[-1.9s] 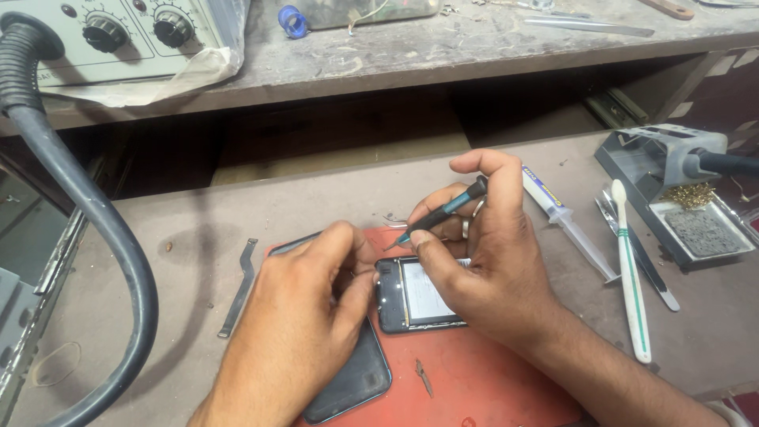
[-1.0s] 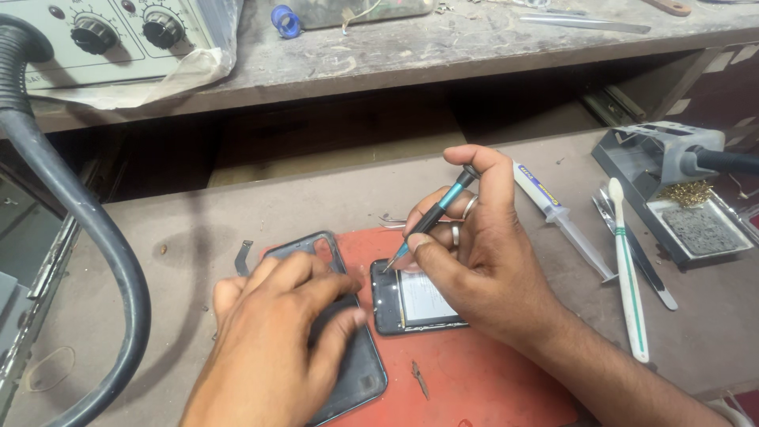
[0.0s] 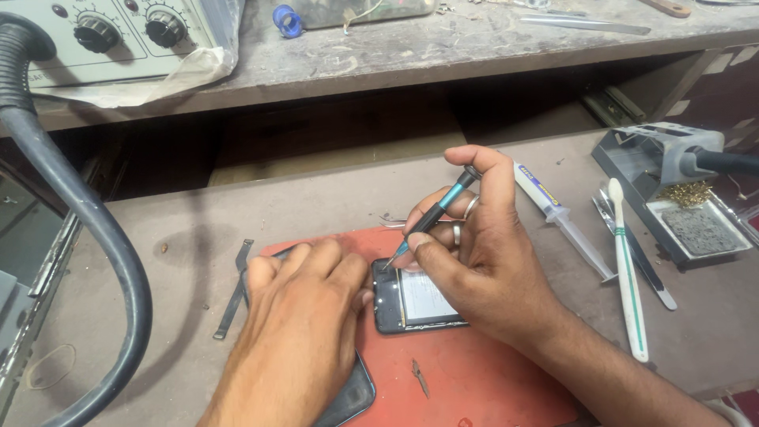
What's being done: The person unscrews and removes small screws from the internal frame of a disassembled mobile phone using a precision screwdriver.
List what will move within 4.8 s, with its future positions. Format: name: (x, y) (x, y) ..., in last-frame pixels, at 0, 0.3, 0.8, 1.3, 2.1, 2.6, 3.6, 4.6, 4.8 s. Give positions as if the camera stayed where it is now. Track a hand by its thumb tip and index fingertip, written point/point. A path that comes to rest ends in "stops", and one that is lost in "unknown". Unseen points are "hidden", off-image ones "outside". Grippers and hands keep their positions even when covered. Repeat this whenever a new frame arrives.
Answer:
black and teal precision screwdriver: (432, 217) (442, 210) (452, 234) (451, 260) (450, 261) (449, 261) (460, 257) (441, 271) (426, 288)
opened smartphone with exposed battery: (441, 299) (441, 299) (441, 299) (441, 299) (441, 299) (441, 299) (461, 281) stops
dark phone back cover: (352, 391) (278, 286) stops
left hand: (359, 297)/(363, 284) (372, 308)/(365, 309) (375, 310)/(361, 296) (379, 309)/(350, 293) (384, 309)/(354, 293) (387, 309)/(368, 284) (357, 341)/(376, 281) (362, 328)/(367, 289) (367, 329)/(366, 294)
right hand: (426, 240)/(448, 161) (431, 237)/(459, 152) (439, 264)/(477, 177) (436, 285)/(479, 200) (437, 287)/(472, 205) (439, 280)/(474, 203) (447, 280)/(487, 201) (426, 310)/(459, 217) (414, 321)/(435, 234)

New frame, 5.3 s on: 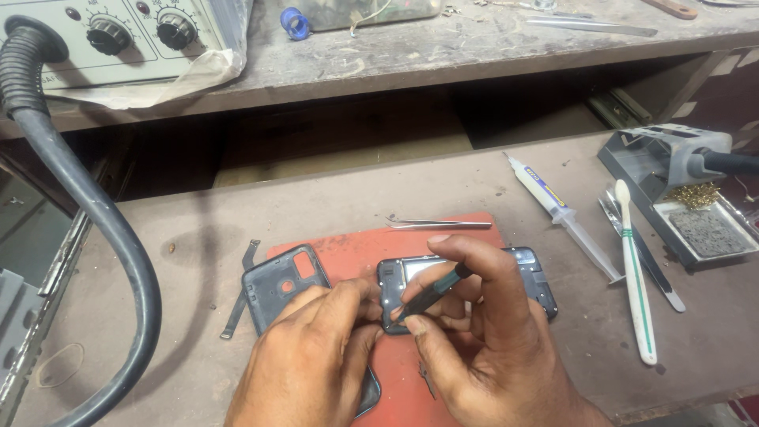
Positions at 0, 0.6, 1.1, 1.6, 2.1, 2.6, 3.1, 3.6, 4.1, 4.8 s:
left hand: (374, 334)/(373, 298) (376, 337)/(372, 307) (375, 329)/(372, 298) (375, 325)/(372, 289) (378, 327)/(374, 289) (376, 333)/(371, 303) (377, 328)/(370, 304) (375, 335)/(372, 328) (375, 335)/(376, 318) (375, 336)/(374, 319)

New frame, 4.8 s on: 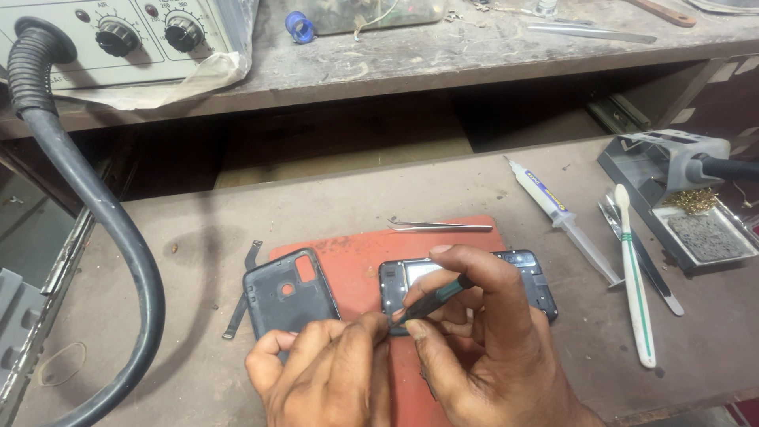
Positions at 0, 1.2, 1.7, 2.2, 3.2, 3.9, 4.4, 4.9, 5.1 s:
black and teal precision screwdriver: (432, 299) (415, 300) (400, 293) (400, 290) (398, 302) (401, 300) (402, 295) stops
left hand: (378, 338)/(376, 321) (375, 346)/(364, 308) (378, 355)/(364, 306) (372, 350)/(363, 303) (349, 348)/(368, 311) (347, 345)/(364, 310) (370, 365)/(351, 287) (365, 364)/(359, 289) (365, 359)/(359, 288)
right hand: (417, 329)/(442, 254) (409, 332)/(410, 243) (409, 319)/(383, 247) (399, 307)/(390, 250) (404, 299)/(395, 251) (396, 304)/(396, 248) (407, 295)/(404, 246) (423, 296)/(411, 247) (403, 295)/(403, 240)

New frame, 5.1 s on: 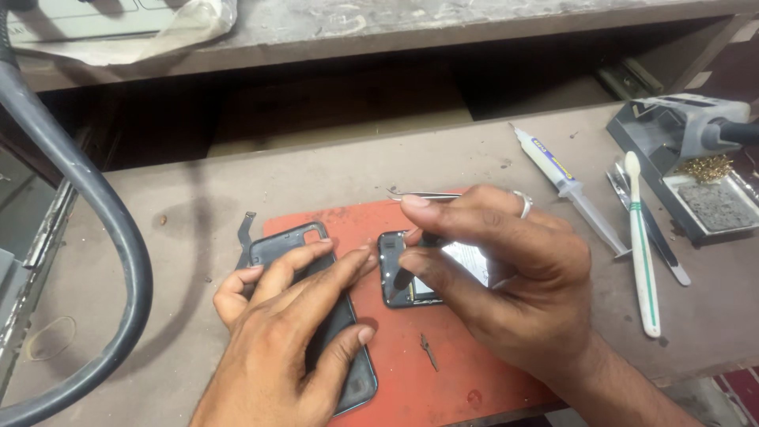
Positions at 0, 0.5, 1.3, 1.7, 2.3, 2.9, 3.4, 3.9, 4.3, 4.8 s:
black and teal precision screwdriver: (410, 261) (410, 261) (405, 264) (402, 268) (404, 261) (410, 248) (465, 205) (453, 205) (530, 206) (588, 200)
opened smartphone with exposed battery: (465, 262) (465, 262) (465, 267) (465, 274) (466, 275) (470, 266) (467, 262) (461, 261) (472, 260) (486, 260)
left hand: (366, 330)/(359, 257) (370, 331)/(363, 257) (366, 330)/(367, 255) (368, 329)/(365, 263) (370, 330)/(371, 263) (370, 329)/(370, 256) (364, 327)/(369, 258) (365, 332)/(383, 263) (395, 321)/(389, 234) (409, 313)/(402, 204)
right hand: (408, 263)/(410, 202) (413, 255)/(405, 200) (401, 269)/(399, 212) (404, 268)/(395, 219) (401, 275)/(395, 211) (405, 255)/(396, 188) (467, 216)/(480, 135) (459, 215)/(471, 137) (536, 216)/(557, 135) (598, 209)/(631, 138)

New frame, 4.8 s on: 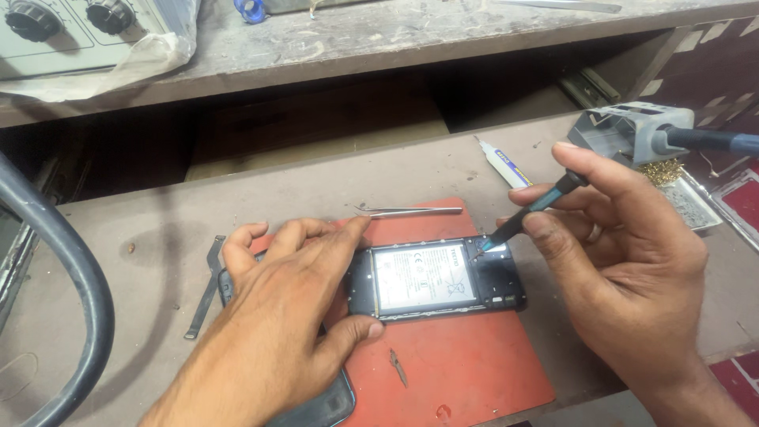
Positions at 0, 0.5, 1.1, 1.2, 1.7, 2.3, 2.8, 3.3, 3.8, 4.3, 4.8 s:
black and teal precision screwdriver: (529, 213) (519, 239) (509, 246) (514, 241) (533, 225) (468, 254) (450, 260) (450, 265) (476, 246) (471, 235) (461, 183)
opened smartphone with exposed battery: (435, 278) (418, 290) (410, 294) (408, 298) (402, 301) (405, 314) (408, 314) (413, 316) stops
left hand: (371, 333)/(359, 225) (335, 310)/(364, 223) (386, 333)/(387, 237) (384, 336)/(381, 238) (433, 326)/(355, 259) (437, 351)/(370, 304) (476, 404)/(382, 312) (462, 406)/(390, 322) (421, 374)/(396, 310) (414, 380)/(387, 315) (437, 413)/(388, 316)
right hand: (539, 222)/(560, 154) (532, 231)/(545, 178) (524, 231)/(531, 186) (529, 230)/(542, 188) (549, 217)/(578, 170) (485, 244)/(490, 193) (463, 253)/(461, 202) (461, 256)/(458, 206) (494, 238)/(497, 188) (471, 247)/(499, 173) (455, 205)/(473, 108)

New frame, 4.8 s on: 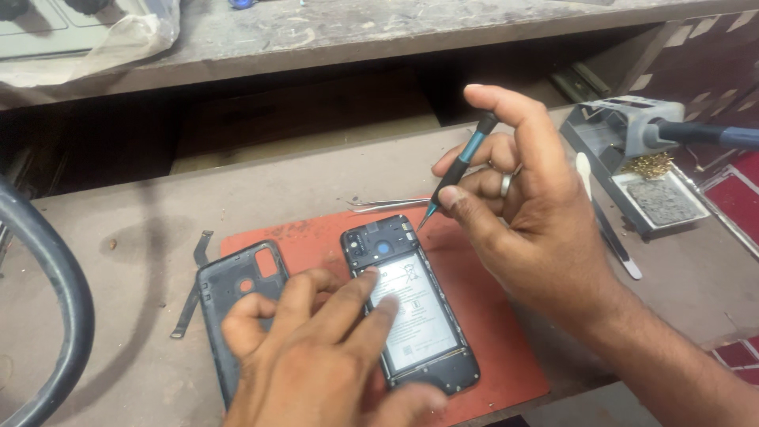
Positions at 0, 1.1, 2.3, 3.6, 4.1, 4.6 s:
black and teal precision screwdriver: (458, 170) (447, 173) (435, 185) (430, 201) (438, 200) (446, 200)
left hand: (431, 406)/(380, 308) (431, 422)/(396, 313) (426, 424)/(392, 314) outside/(393, 313) outside/(396, 312) (420, 417)/(389, 321)
right hand: (451, 192)/(471, 90) (444, 197)/(473, 116) (436, 209)/(454, 130) (439, 198)/(447, 149) (446, 190)/(458, 141) (457, 188)/(465, 143)

